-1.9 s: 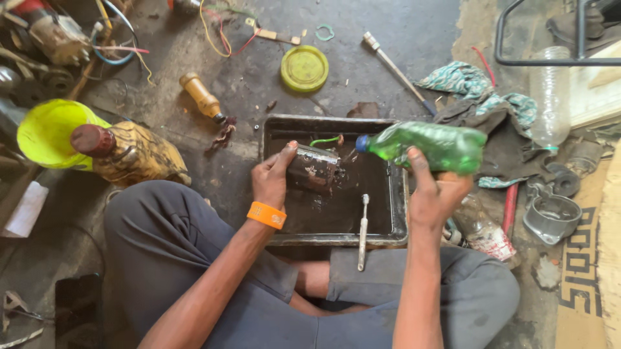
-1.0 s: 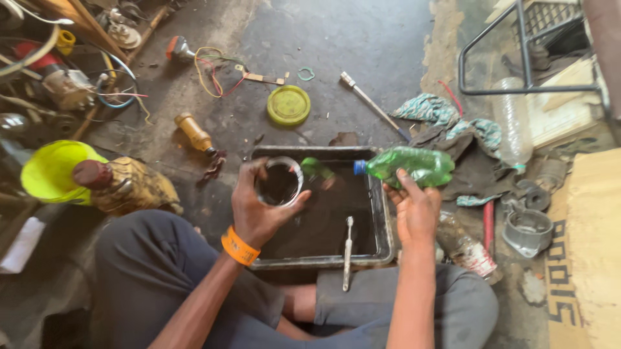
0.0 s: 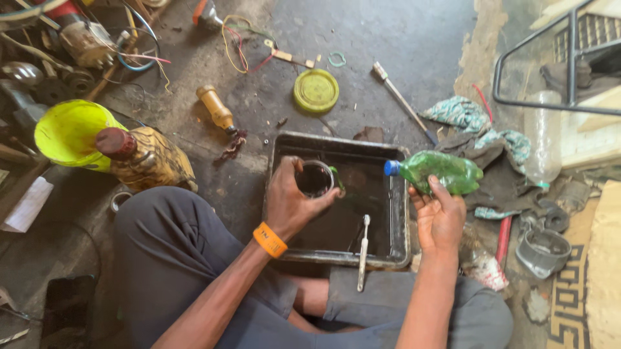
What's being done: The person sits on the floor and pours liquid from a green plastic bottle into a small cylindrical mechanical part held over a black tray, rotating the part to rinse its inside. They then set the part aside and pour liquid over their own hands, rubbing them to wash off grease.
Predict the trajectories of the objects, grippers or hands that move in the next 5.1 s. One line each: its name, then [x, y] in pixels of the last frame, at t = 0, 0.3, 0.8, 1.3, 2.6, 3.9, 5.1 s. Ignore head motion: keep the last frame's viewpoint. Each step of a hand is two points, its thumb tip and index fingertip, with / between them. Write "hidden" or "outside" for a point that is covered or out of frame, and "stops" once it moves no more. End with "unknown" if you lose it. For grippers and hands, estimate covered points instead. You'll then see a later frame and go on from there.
green plastic bottle with blue cap: [437, 173] [446, 171] [433, 182] [419, 183] [413, 188] [437, 175] [439, 176]
black cylindrical motor housing: [314, 180] [331, 186] [325, 200] [328, 199] [326, 199] [331, 187] [318, 196]
left hand: [340, 188]/[302, 163] [319, 167]/[290, 160] [305, 174]/[322, 186] [307, 173]/[327, 188] [303, 173]/[317, 186] [321, 167]/[316, 167] [339, 214]/[304, 188]
right hand: [435, 180]/[437, 169] [441, 180]/[443, 169] [416, 187]/[443, 168] [401, 181]/[423, 169] [400, 188]/[414, 174] [427, 179]/[433, 170] [432, 181]/[436, 170]

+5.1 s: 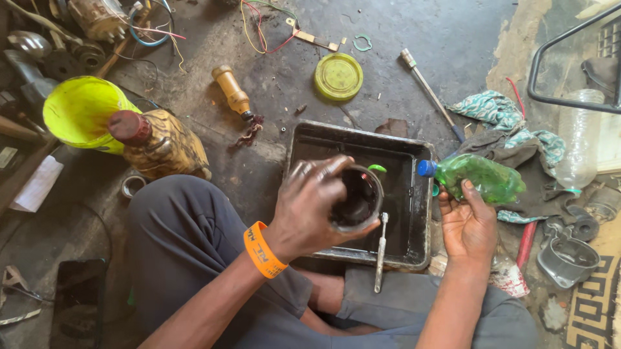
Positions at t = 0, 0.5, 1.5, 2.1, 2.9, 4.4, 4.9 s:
green plastic bottle with blue cap: [475, 179] [497, 182] [551, 197] [557, 199] [559, 194] [555, 192] [510, 190]
black cylindrical motor housing: [351, 199] [348, 198] [385, 203] [396, 166] [447, 72] [417, 95] [417, 95]
left hand: [372, 219]/[338, 189] [331, 170]/[337, 185] [364, 207]/[375, 204] [407, 195]/[391, 169] [452, 94]/[429, 68] [396, 98]/[390, 55] [336, 137]/[375, 153]
right hand: [467, 184]/[471, 173] [491, 189]/[488, 179] [547, 205]/[544, 191] [556, 209]/[550, 196] [556, 204]/[549, 190] [554, 204]/[547, 191] [496, 199]/[503, 185]

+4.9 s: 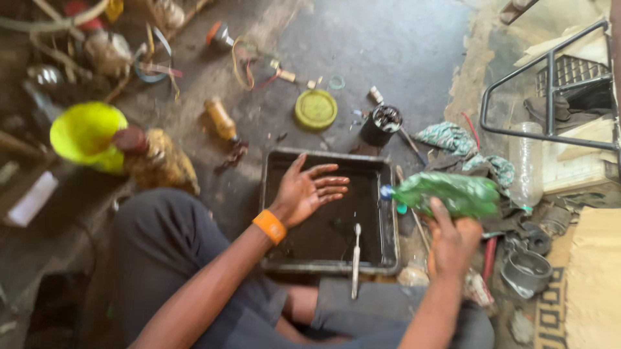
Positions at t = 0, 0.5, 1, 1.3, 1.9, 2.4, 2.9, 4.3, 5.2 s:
green plastic bottle with blue cap: [444, 194] [391, 206] [397, 202] [386, 205] [385, 207] [383, 206] [386, 202] [408, 198] [410, 200]
left hand: [302, 153]/[337, 167] [329, 206]/[339, 181] [336, 218]/[344, 192] [342, 224]/[350, 199] [342, 227]/[350, 205] [342, 227]/[349, 209] [341, 225]/[348, 208] [333, 196]/[339, 188] [339, 203]/[342, 202]
right hand: [434, 202]/[440, 190] [388, 215]/[396, 198] [386, 211]/[405, 187] [374, 209]/[392, 193] [374, 206]/[387, 200] [374, 205]/[389, 196] [380, 200]/[399, 190] [400, 202]/[408, 188] [403, 205]/[409, 195]

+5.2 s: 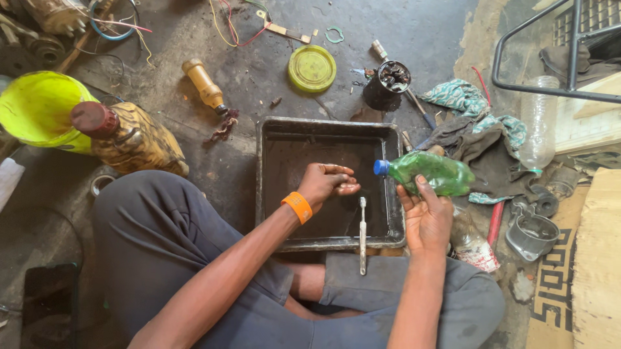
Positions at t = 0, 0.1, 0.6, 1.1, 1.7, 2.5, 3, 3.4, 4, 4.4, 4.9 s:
green plastic bottle with blue cap: [429, 174] [431, 174] [453, 180] [445, 182] [437, 179] [442, 179] [443, 176] [442, 176] [456, 179] [414, 180] [411, 170]
white toothbrush: [363, 236] [363, 236] [337, 226] [343, 220] [336, 219] [337, 215] [341, 214] [339, 217] [315, 191] [314, 185] [318, 186]
left hand: [346, 176]/[350, 175] [352, 179]/[347, 181] [360, 197]/[358, 179] [366, 191]/[373, 179] [370, 188]/[375, 182] [370, 181]/[376, 182] [366, 187]/[378, 179] [372, 181]/[378, 180] [357, 203]/[364, 184] [354, 202]/[358, 184] [347, 208]/[349, 201]
right hand: [422, 180]/[427, 168] [424, 181]/[428, 169] [442, 186]/[449, 174] [429, 184]/[451, 174] [424, 183]/[443, 174] [429, 180]/[447, 173] [430, 181]/[444, 172] [429, 180]/[447, 171] [448, 188]/[455, 175] [409, 188]/[438, 172] [404, 180]/[426, 169]

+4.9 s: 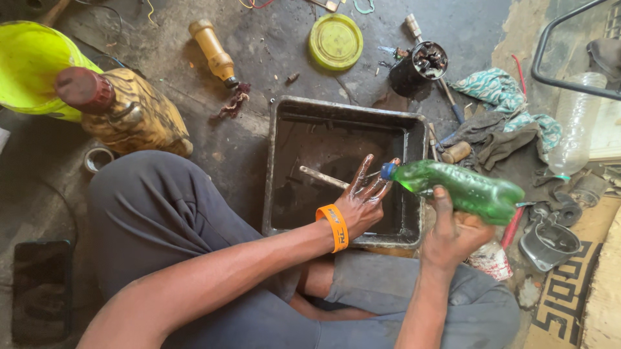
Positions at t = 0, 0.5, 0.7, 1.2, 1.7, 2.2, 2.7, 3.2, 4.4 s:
green plastic bottle with blue cap: [458, 189] [447, 182] [455, 182] [460, 179] [461, 201] [446, 211] [455, 220] stops
white toothbrush: [334, 181] [334, 181] [332, 180] [329, 179] [321, 177] [317, 178] [377, 144] [383, 183] [353, 216]
left hand: [364, 208]/[366, 200] [366, 206]/[369, 196] [362, 210]/[362, 204] [360, 207]/[360, 200] [366, 199]/[375, 177] [365, 192]/[372, 162] [380, 142]/[373, 144] [373, 151]/[374, 140] [352, 201]/[366, 175]
right hand: [437, 190]/[464, 180] [431, 184]/[455, 174] [440, 185]/[471, 174] [444, 183]/[473, 169] [473, 190]/[460, 188] [453, 206]/[463, 196] [451, 186]/[469, 169] [385, 213]/[381, 197] [360, 251]/[357, 216]

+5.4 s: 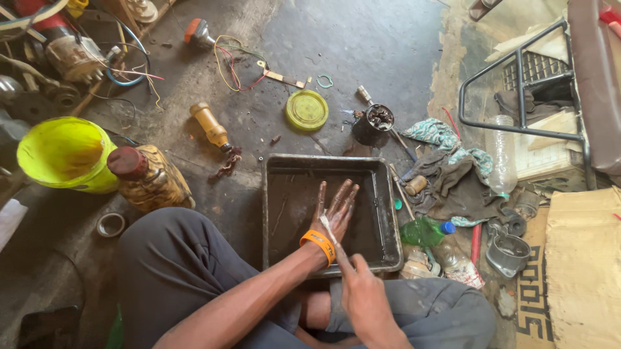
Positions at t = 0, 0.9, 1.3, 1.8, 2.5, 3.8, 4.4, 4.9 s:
white toothbrush: [336, 244] [347, 238] [356, 225] [340, 235] [339, 235] [342, 244] [349, 228] [358, 222]
left hand: [337, 226]/[352, 201] [352, 230]/[362, 210] [358, 221]/[378, 195] [351, 218]/[362, 200] [345, 214]/[363, 191] [340, 232]/[349, 208] [358, 212]/[372, 188] [351, 220]/[371, 199]
right hand: [353, 262]/[344, 236] [363, 261]/[357, 240] [368, 257]/[361, 236] [354, 253]/[349, 230] [359, 254]/[349, 226] [356, 273]/[348, 240] [364, 253]/[355, 228] [363, 256]/[357, 235]

